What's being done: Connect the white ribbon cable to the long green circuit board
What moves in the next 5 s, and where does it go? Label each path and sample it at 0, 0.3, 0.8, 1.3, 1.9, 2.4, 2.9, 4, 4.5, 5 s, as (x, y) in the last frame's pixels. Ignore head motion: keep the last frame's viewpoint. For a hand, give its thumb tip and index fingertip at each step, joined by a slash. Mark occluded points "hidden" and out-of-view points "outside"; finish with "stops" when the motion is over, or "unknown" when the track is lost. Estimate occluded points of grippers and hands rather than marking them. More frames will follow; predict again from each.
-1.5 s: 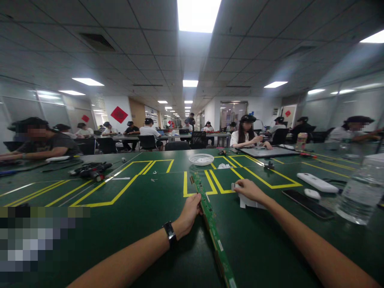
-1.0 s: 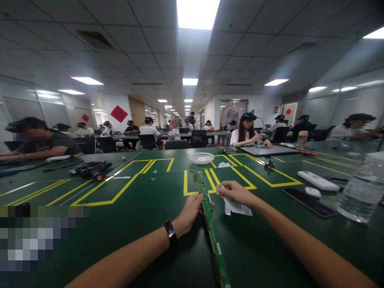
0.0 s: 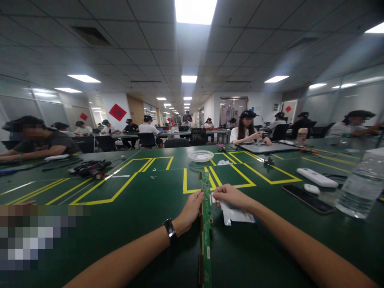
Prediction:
long green circuit board: (206, 214) (206, 215) (206, 215) (205, 216) (205, 215) (209, 213) (230, 182) stops
white ribbon cable: (233, 214) (233, 216) (233, 216) (233, 217) (232, 217) (236, 211) (255, 193) (252, 197) (256, 193) (256, 193)
left hand: (207, 192)/(209, 199) (207, 192)/(209, 198) (207, 192)/(210, 197) (207, 193)/(209, 197) (206, 194)/(209, 196) (203, 190)/(207, 193) (190, 186)/(194, 185) (207, 195)/(210, 196) (210, 199)/(212, 197) (211, 202)/(213, 198)
right hand: (213, 196)/(217, 202) (212, 198)/(217, 205) (212, 197)/(217, 206) (211, 199)/(216, 207) (208, 199)/(213, 207) (214, 192)/(216, 198) (248, 178)/(248, 180) (246, 183)/(245, 182) (246, 184)/(244, 180) (246, 184)/(244, 179)

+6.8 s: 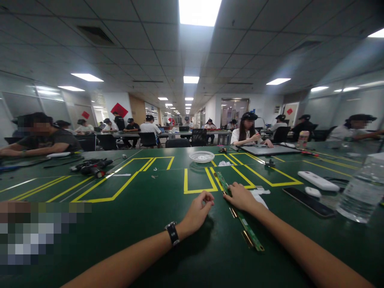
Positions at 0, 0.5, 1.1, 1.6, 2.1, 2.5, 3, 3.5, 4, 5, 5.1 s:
long green circuit board: (236, 209) (227, 190) (217, 193) (215, 194) (209, 199) (213, 210) (203, 212) (201, 213) (203, 214) stops
white ribbon cable: (257, 194) (257, 194) (257, 194) (257, 194) (257, 194) (257, 194) (256, 208) (254, 206) (240, 205) (237, 219) (238, 219)
left hand: (211, 203)/(214, 201) (210, 203)/(212, 196) (209, 196)/(209, 193) (202, 189)/(200, 192) (197, 186)/(200, 195) (196, 188)/(198, 196) (194, 188)/(199, 191) (200, 187)/(203, 198) (203, 189)/(207, 203) (207, 191)/(212, 201) (207, 191)/(212, 201)
right hand: (224, 195)/(228, 190) (232, 197)/(227, 190) (221, 200)/(214, 188) (216, 200)/(209, 186) (210, 207)/(205, 191) (236, 183)/(237, 177) (239, 188)/(237, 188) (241, 188)/(244, 189) (224, 191)/(224, 191) (212, 197)/(215, 206) (212, 197)/(214, 206)

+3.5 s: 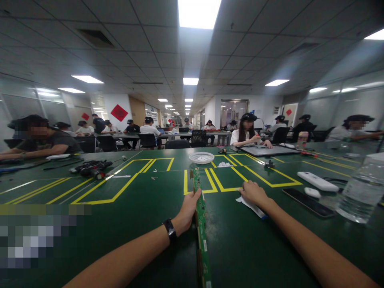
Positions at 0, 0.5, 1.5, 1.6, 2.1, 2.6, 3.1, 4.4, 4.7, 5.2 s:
long green circuit board: (200, 214) (203, 216) (204, 218) (204, 218) (204, 218) (203, 218) (204, 218) (228, 193) (230, 190) (232, 189)
white ribbon cable: (253, 206) (238, 205) (235, 219) (236, 219) (236, 219) (234, 220) (236, 220) (266, 202) (264, 200) (260, 197)
left hand: (200, 188)/(202, 199) (203, 190)/(206, 204) (206, 192)/(212, 202) (206, 192)/(212, 202) (207, 193)/(212, 203) (208, 195)/(213, 204) (209, 195)/(216, 205) (196, 191)/(200, 191) (202, 194)/(205, 195) (210, 199)/(212, 201)
right hand: (240, 189)/(244, 189) (223, 192)/(223, 192) (212, 198)/(214, 207) (212, 198)/(214, 207) (211, 200)/(215, 209) (209, 201)/(216, 211) (210, 200)/(215, 210) (245, 181)/(247, 171) (249, 182)/(246, 178) (248, 188)/(243, 187)

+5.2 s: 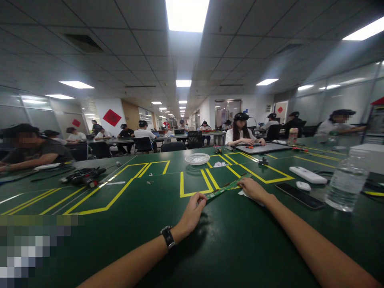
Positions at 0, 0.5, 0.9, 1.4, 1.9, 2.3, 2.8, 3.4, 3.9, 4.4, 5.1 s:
long green circuit board: (227, 188) (227, 185) (227, 185) (228, 184) (227, 184) (221, 195) (226, 203) (219, 194) (218, 192) (216, 191) (203, 196)
left hand: (204, 200)/(207, 202) (208, 203)/(211, 207) (211, 207)/(213, 209) (211, 209)/(214, 210) (212, 210)/(215, 211) (211, 209)/(215, 211) (210, 209)/(214, 210) (210, 208)/(213, 208) (211, 208)/(213, 208) (207, 202)/(208, 201) (189, 188)/(194, 196)
right hand: (242, 185)/(237, 185) (244, 185)/(240, 183) (244, 185)/(239, 182) (244, 186)/(238, 179) (227, 192)/(223, 184) (221, 195)/(220, 193) (220, 198)/(221, 191) (222, 197)/(224, 195) (219, 195)/(223, 193) (221, 191)/(223, 194) (211, 203)/(207, 195)

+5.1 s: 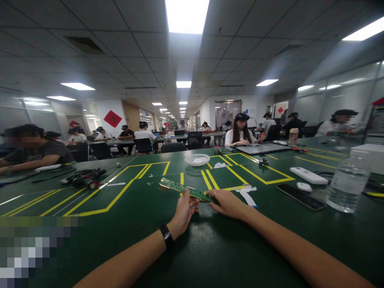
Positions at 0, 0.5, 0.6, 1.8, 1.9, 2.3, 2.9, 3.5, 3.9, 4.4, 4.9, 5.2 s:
long green circuit board: (203, 197) (210, 211) (208, 212) (198, 215) stops
white ribbon cable: (246, 194) (246, 194) (248, 202) (240, 202) (235, 204) (226, 215) (226, 218) stops
left hand: (188, 189)/(194, 197) (190, 192)/(192, 196) (190, 192)/(193, 195) (196, 191)/(202, 207) (197, 191)/(203, 207) (200, 194)/(208, 202) (202, 195)/(209, 204) (202, 195)/(209, 204) (202, 195)/(210, 204) (204, 197)/(211, 207) (202, 197)/(211, 206) (200, 195)/(210, 206)
right hand: (211, 204)/(207, 196) (229, 182)/(229, 184) (236, 183)/(238, 183) (229, 190)/(227, 187) (222, 191)/(221, 189) (206, 200)/(208, 202) stops

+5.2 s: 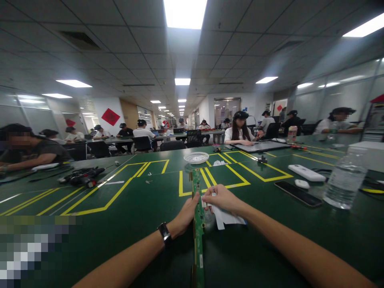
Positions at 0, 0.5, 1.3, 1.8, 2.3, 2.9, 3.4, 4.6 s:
long green circuit board: (198, 214) (199, 215) (208, 211) (219, 191) (220, 187) (221, 186) (222, 185) (228, 203)
white ribbon cable: (225, 217) (223, 218) (234, 207) (244, 199) (245, 196) (246, 193) stops
left hand: (199, 193)/(209, 203) (201, 194)/(208, 203) (194, 190)/(201, 195) (198, 198)/(201, 196) (215, 219)/(220, 220) (217, 224)/(222, 225) stops
right hand: (202, 199)/(205, 202) (204, 198)/(210, 206) (214, 187)/(217, 194) (239, 181)/(239, 183) (240, 182)/(238, 183) (239, 182)/(238, 183) (238, 183)/(237, 179) (220, 193)/(220, 190)

